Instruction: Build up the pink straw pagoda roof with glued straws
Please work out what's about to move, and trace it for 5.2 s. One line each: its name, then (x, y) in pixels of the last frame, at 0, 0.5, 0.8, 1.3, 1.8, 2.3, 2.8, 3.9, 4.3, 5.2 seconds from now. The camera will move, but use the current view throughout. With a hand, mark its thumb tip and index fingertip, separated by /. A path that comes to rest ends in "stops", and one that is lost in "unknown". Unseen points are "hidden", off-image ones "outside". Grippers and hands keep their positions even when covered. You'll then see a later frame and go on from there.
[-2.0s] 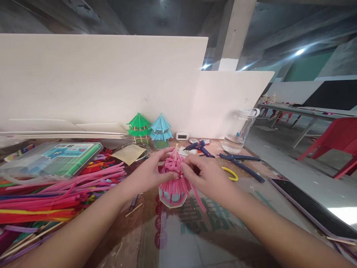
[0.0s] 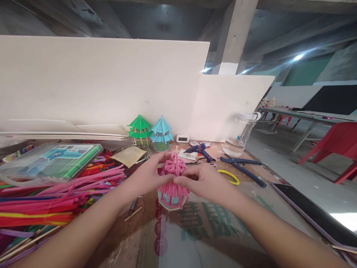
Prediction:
pink straw pagoda: (173, 183) (174, 185) (173, 184) (173, 184) (173, 180) (172, 180) (172, 180) (174, 177) stops
long pink straw: (178, 181) (182, 184) (185, 186) (185, 186) (171, 179) stops
blue hot glue gun: (200, 150) (200, 150) (200, 150) (200, 150) (200, 150) (200, 150) (198, 148) (217, 127) (209, 131) (196, 151)
left hand: (176, 176)/(177, 158) (178, 177)/(178, 158) (177, 177)/(178, 158) (178, 177)/(178, 158) (173, 170)/(174, 153) (161, 163)/(157, 171) (159, 160)/(152, 171) (173, 178)/(166, 188) (172, 176)/(168, 189) (171, 174)/(165, 186)
right hand: (174, 178)/(188, 190) (181, 177)/(192, 188) (183, 179)/(195, 189) (183, 179)/(196, 187) (196, 162)/(209, 172) (211, 152)/(212, 156) (200, 157)/(200, 151) (205, 152)/(203, 157) (212, 162)/(207, 170) (201, 174)/(214, 176)

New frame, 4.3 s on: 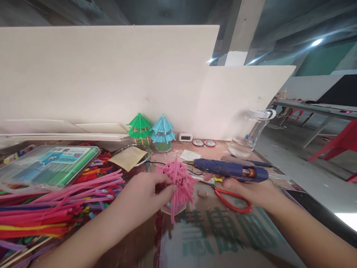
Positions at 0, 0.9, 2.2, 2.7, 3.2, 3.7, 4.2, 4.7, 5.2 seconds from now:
blue hot glue gun: (230, 170) (213, 184) (217, 177) (218, 177) (218, 178) (219, 178) (217, 178) (220, 179) (221, 146)
left hand: (173, 185)/(169, 199) (172, 184)/(165, 197) (168, 183)/(162, 196) (168, 184)/(163, 196) (170, 184)/(163, 197) (170, 184)/(165, 198) (169, 183)/(164, 197) (170, 183)/(163, 197) (170, 183)/(166, 196)
right hand: (221, 179)/(214, 180) (207, 189)/(222, 188) (205, 189)/(220, 186) (207, 191)/(220, 189) unknown

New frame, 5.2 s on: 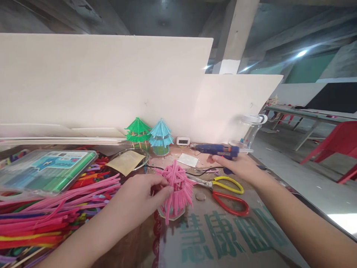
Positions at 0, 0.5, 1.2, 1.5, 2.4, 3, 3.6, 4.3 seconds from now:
long pink straw: (171, 191) (171, 191) (171, 191) (185, 192) (188, 185) (189, 185) (192, 192) (191, 191)
blue hot glue gun: (218, 150) (197, 152) (197, 159) stops
left hand: (169, 187)/(165, 201) (155, 182)/(160, 156) (171, 186)/(174, 161) (177, 187)/(178, 166) (180, 188)/(181, 167) (180, 187)/(181, 167) (181, 188)/(182, 168) (180, 190)/(185, 168)
right hand: (211, 155)/(212, 161) (195, 154)/(196, 152) (194, 198)/(189, 199) (182, 197)/(183, 198) (197, 188)/(191, 187) (193, 188)/(191, 189) (199, 177)/(198, 180) (183, 169)/(183, 176)

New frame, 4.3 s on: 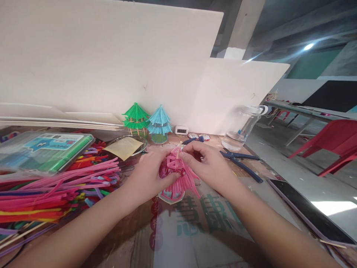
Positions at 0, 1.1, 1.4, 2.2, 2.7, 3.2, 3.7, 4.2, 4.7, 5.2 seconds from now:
left hand: (177, 173)/(182, 153) (174, 158)/(174, 142) (180, 139)/(182, 139) (182, 138)/(180, 143) (181, 138)/(179, 144) (173, 143)/(170, 135) (181, 157)/(176, 138) (183, 158)/(181, 143) (183, 156)/(183, 146) (180, 158)/(183, 153)
right hand: (181, 154)/(180, 160) (181, 152)/(178, 159) (180, 151)/(179, 158) (181, 151)/(177, 157) (181, 151)/(177, 157) (197, 144)/(198, 151) (189, 168)/(192, 178) (186, 168)/(194, 181) (183, 170)/(194, 184) (182, 170)/(195, 184)

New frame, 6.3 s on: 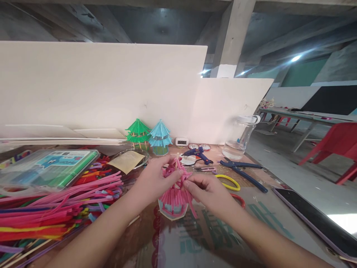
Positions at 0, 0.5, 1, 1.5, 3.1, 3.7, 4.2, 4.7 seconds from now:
long pink straw: (187, 191) (187, 187) (187, 186) (189, 192) (187, 190) (187, 188) (181, 184) (181, 184)
left hand: (180, 170)/(181, 167) (178, 160)/(177, 156) (181, 163)/(178, 157) (177, 178)/(183, 168) (175, 158)/(175, 160) (171, 154)/(176, 154) (168, 192)/(163, 159) unknown
right hand: (182, 182)/(193, 196) (192, 167)/(200, 182) (187, 177)/(194, 191) (184, 184)/(191, 195) (183, 184)/(190, 196) (186, 178)/(192, 188) unknown

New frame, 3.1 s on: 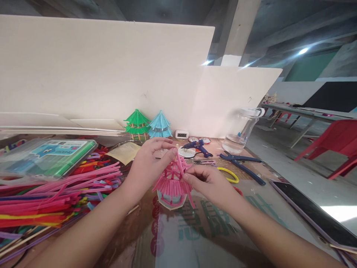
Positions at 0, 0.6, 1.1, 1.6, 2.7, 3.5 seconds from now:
pink straw pagoda: (172, 181) (172, 180) (174, 179) hidden (165, 175) (166, 173)
long pink straw: (185, 182) (185, 180) (180, 176) stops
scissors with red and yellow handles: (226, 177) (226, 177) (226, 177) hidden (234, 190) (228, 193)
left hand: (175, 149)/(175, 152) (171, 145)/(175, 146) (167, 183)/(162, 151) unknown
right hand: (182, 176)/(189, 187) (185, 170)/(191, 180) unknown

